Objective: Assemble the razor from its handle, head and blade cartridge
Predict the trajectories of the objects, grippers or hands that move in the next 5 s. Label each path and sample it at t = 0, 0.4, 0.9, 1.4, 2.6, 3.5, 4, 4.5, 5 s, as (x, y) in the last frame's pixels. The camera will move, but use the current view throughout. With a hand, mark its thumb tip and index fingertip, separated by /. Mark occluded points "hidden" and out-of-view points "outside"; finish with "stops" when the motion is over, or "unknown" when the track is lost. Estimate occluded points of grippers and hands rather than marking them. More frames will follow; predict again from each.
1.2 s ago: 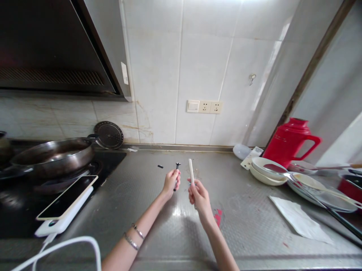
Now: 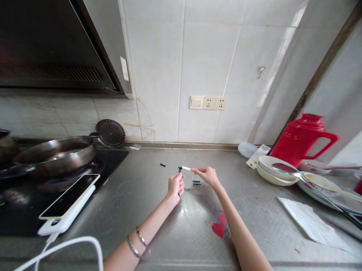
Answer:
black and silver razor handle: (180, 181) (181, 182) (180, 180) (181, 180) (177, 175) stops
white toothbrush: (196, 171) (196, 171) (199, 171) (199, 170) (195, 196) (191, 197) stops
right hand: (194, 169)/(196, 177) (194, 169)/(196, 176) (195, 169)/(198, 176) (195, 169)/(198, 176) (194, 190)/(194, 196) (192, 180)/(196, 187) (198, 180)/(196, 181) stops

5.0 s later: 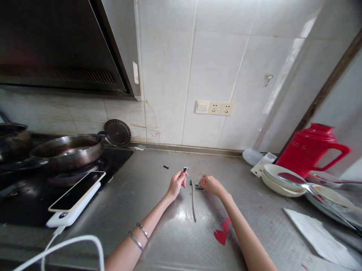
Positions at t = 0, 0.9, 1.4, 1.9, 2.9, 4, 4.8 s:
black and silver razor handle: (183, 177) (183, 177) (181, 176) (189, 179) stops
black and green blade cartridge: (199, 185) (199, 180) (189, 176) (193, 171) (191, 169) stops
left hand: (185, 173)/(187, 176) (185, 173)/(187, 176) (184, 172)/(185, 175) (191, 179)/(192, 179) stops
right hand: (201, 185)/(199, 186) (202, 181)/(201, 184) (192, 176)/(191, 177) (196, 171)/(195, 171) (196, 170)/(195, 170) (196, 170)/(196, 167) (197, 169)/(196, 166)

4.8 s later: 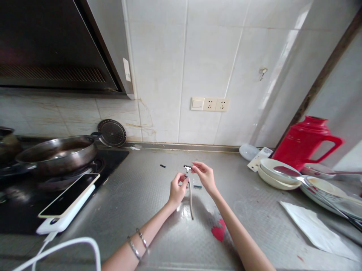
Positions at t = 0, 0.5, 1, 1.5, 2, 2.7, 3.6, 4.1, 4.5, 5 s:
black and silver razor handle: (186, 178) (180, 177) (179, 176) (180, 178) (183, 191) stops
black and green blade cartridge: (163, 166) (163, 166) (163, 166) (163, 166) hidden hidden (163, 165) (172, 167) (182, 169) (187, 173)
black and green blade cartridge: (187, 166) (180, 161) (179, 160) (182, 162) (181, 178) stops
left hand: (189, 178)/(187, 177) (180, 171)/(183, 170) (180, 171)/(184, 168) (181, 172)/(184, 168) (164, 168)/(165, 165) (163, 168)/(164, 165) (165, 167)/(161, 167) (180, 166)/(179, 169) (180, 166)/(185, 171) (184, 170)/(190, 176)
right hand: (193, 167)/(192, 164) (189, 170)/(189, 179) (181, 182)/(184, 189) (180, 184)/(183, 190) (187, 196)/(190, 200) (185, 192)/(190, 199) (196, 178)/(195, 184) (193, 176)/(190, 173) stops

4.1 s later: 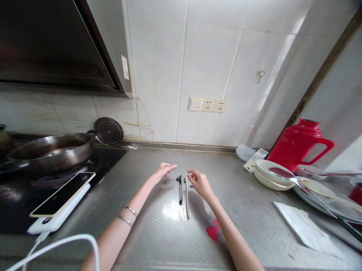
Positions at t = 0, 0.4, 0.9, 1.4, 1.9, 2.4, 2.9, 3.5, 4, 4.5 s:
black and silver razor handle: (180, 192) (180, 192) (180, 192) (180, 192) (180, 192) (180, 192) (180, 192) (180, 192) (180, 182) (187, 180)
black and green blade cartridge: (169, 167) (179, 169) (184, 173) (191, 172) (193, 182) stops
black and green blade cartridge: (179, 178) (179, 178) (179, 178) (179, 178) (179, 178) (179, 178) (179, 178) (179, 177) (178, 169) (184, 166)
left hand: (177, 166)/(176, 169) (177, 166)/(181, 171) (181, 170)/(186, 176) (180, 169)/(184, 174) (178, 170)/(178, 173) (179, 171)/(179, 174) (183, 183)/(178, 186) (183, 189)/(178, 192) (182, 178)/(180, 184) (187, 178)/(185, 183)
right hand: (189, 176)/(187, 174) (187, 176)/(185, 172) (187, 176)/(185, 172) (193, 175)/(192, 175) (199, 184)/(197, 186) (197, 184)/(196, 185) (200, 178)/(198, 179) (200, 177)/(198, 180) (191, 186)/(189, 186) (187, 190)/(186, 192)

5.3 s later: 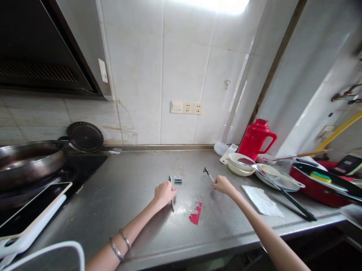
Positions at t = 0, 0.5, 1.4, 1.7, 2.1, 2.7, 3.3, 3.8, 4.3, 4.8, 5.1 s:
white toothbrush: (172, 193) (172, 193) (189, 193) (204, 185) (222, 184) (220, 185) (216, 186) stops
black and green blade cartridge: (178, 180) (178, 180) (178, 180) (178, 180) (178, 180) (178, 179) (181, 180) (195, 187) (221, 174) (222, 178) (221, 180)
clear plastic cartridge case: (178, 181) (178, 181) (178, 181) (178, 181) (178, 181) (178, 180) (181, 180) (194, 187) (221, 175) (222, 179) (221, 180)
left hand: (175, 189)/(172, 194) (172, 192)/(171, 194) (188, 192)/(187, 193) (188, 190)/(185, 192) (178, 184)/(179, 177) (176, 183)/(177, 175) (180, 184)/(181, 174) (195, 195)/(195, 180) (182, 190)/(181, 179) (178, 190)/(179, 181) (175, 190)/(175, 181)
right hand: (215, 185)/(216, 190) (213, 187)/(216, 190) (186, 180)/(187, 181) (200, 175)/(200, 179) (218, 177)/(220, 181) (214, 176)/(218, 181) (207, 174)/(206, 173) (197, 195)/(192, 183) (225, 179)/(219, 171) stops

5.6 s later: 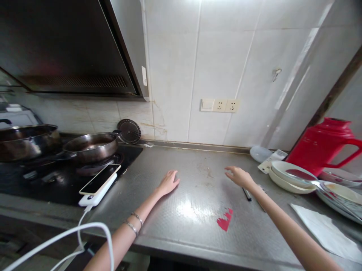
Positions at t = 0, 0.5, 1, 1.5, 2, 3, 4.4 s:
black and silver razor handle: (247, 194) (247, 194) (247, 194) (247, 194) (247, 194) (246, 189) (201, 183)
black and green blade cartridge: (238, 177) (238, 177) (238, 177) (238, 177) (238, 177) (238, 178) (194, 170)
left hand: (179, 180)/(178, 173) (169, 176)/(170, 173) (169, 177)/(170, 173) (168, 177)/(170, 173) (168, 177)/(170, 172) (170, 173)/(174, 171) (202, 178)/(197, 186)
right hand: (227, 173)/(225, 170) (213, 182)/(211, 178) (214, 183)/(211, 179) (214, 183)/(211, 179) (214, 183)/(211, 179) (247, 193)/(248, 197) (202, 187)/(201, 192)

